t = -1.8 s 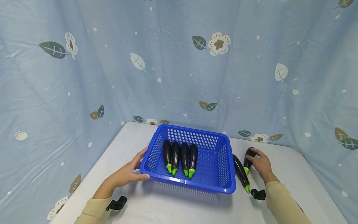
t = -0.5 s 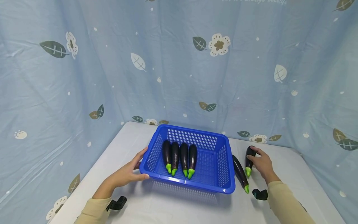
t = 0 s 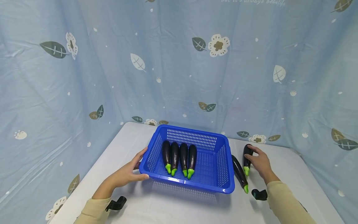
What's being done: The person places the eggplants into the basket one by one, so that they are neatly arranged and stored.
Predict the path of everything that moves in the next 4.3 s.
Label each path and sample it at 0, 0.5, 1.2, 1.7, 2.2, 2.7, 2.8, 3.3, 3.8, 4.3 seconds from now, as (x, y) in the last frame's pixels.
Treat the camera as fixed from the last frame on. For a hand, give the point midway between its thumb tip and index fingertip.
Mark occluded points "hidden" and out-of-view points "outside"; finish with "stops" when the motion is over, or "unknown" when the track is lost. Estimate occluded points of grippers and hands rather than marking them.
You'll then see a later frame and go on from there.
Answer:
dark purple eggplant with green stem: (247, 158) (246, 157) (244, 155) (242, 155) (241, 153) (238, 150) (238, 149) (234, 146) (229, 144) (222, 144)
right hand: (249, 152) (247, 150) (244, 148) (243, 148) (241, 145) (238, 142) (238, 141) (235, 139) (229, 137) (222, 136)

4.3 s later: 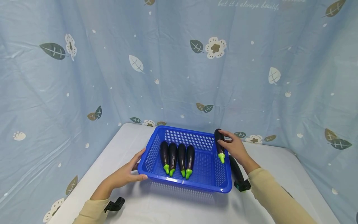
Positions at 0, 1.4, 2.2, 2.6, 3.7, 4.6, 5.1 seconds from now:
dark purple eggplant with green stem: (220, 144) (206, 148) (203, 152) (202, 154) (199, 160) (199, 163) (199, 163)
right hand: (219, 136) (203, 141) (199, 144) (198, 147) (196, 154) (197, 156) (198, 152)

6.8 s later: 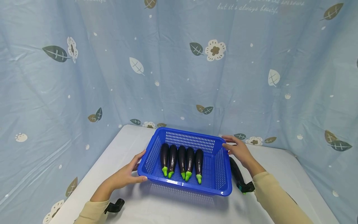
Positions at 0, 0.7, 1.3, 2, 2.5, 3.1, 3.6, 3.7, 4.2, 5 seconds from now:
dark purple eggplant with green stem: (237, 174) (237, 174) (237, 174) (238, 173) (236, 173) (240, 172) (245, 173) (245, 172) (245, 172) (241, 168)
right hand: (223, 141) (235, 153) (235, 162) (234, 164) (234, 164) (239, 164) (245, 164) (246, 164) (246, 164) (244, 161)

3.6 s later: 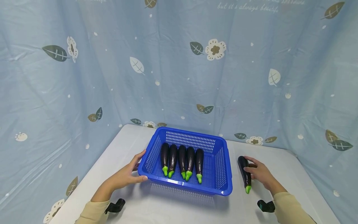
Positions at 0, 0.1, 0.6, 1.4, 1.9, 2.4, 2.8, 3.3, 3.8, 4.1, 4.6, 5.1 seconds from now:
dark purple eggplant with green stem: (245, 173) (246, 173) (245, 172) (242, 169) (241, 165) (239, 161) (237, 159) (234, 156) (233, 154) (231, 152) (225, 149) (220, 148)
right hand: (245, 164) (246, 164) (247, 164) (244, 160) (244, 157) (241, 154) (239, 151) (237, 148) (235, 145) (233, 144) (227, 140) (221, 139)

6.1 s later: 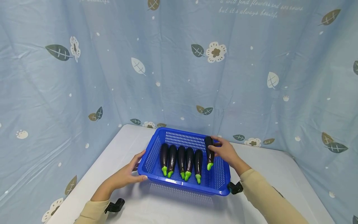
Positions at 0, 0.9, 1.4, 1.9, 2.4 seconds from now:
dark purple eggplant with green stem: (210, 151) (206, 158) (208, 160) (206, 163) (207, 168)
right hand: (210, 143) (206, 150) (206, 151) (205, 154) (204, 158)

